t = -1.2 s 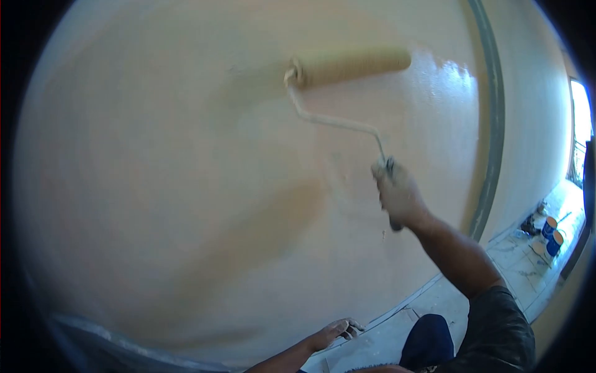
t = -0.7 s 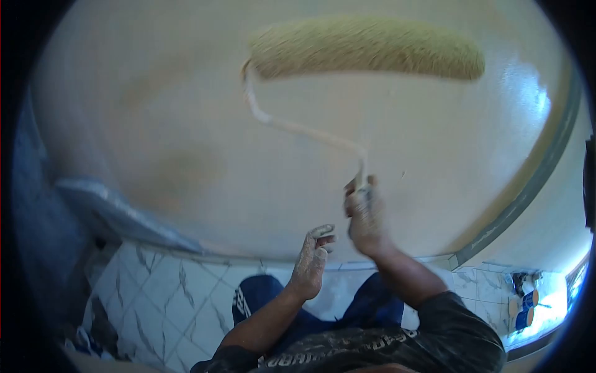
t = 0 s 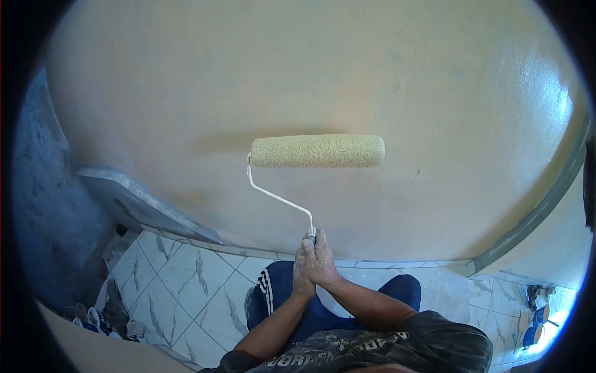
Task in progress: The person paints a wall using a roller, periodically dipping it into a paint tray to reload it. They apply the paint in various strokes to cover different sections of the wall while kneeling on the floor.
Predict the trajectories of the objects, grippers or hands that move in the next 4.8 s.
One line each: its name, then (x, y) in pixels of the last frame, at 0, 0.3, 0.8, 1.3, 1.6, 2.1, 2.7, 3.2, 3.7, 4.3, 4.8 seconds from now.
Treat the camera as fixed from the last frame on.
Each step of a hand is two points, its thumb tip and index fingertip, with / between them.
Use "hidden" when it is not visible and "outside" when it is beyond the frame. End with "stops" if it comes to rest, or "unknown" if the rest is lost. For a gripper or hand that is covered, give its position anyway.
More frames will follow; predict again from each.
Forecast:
paint roller: (291, 200) (288, 188) (285, 157) (284, 86) outside outside outside (365, 186) (373, 179) (403, 113) (403, 103)
left hand: (312, 253)/(312, 243) (312, 244)/(308, 231) (328, 228)/(310, 203) (315, 181)/(292, 153) (307, 86)/(282, 70) outside/(293, 3) outside (391, 242)/(383, 241) (398, 234)/(389, 232) (422, 192)/(412, 189) (419, 181)/(408, 183)
right hand: (304, 240)/(309, 240) (301, 228)/(306, 229) (304, 208)/(310, 206) (353, 255)/(354, 251) (351, 283)/(354, 283) (344, 286)/(346, 287) (338, 286)/(342, 288) (337, 291)/(340, 288) (344, 292)/(345, 290) stops

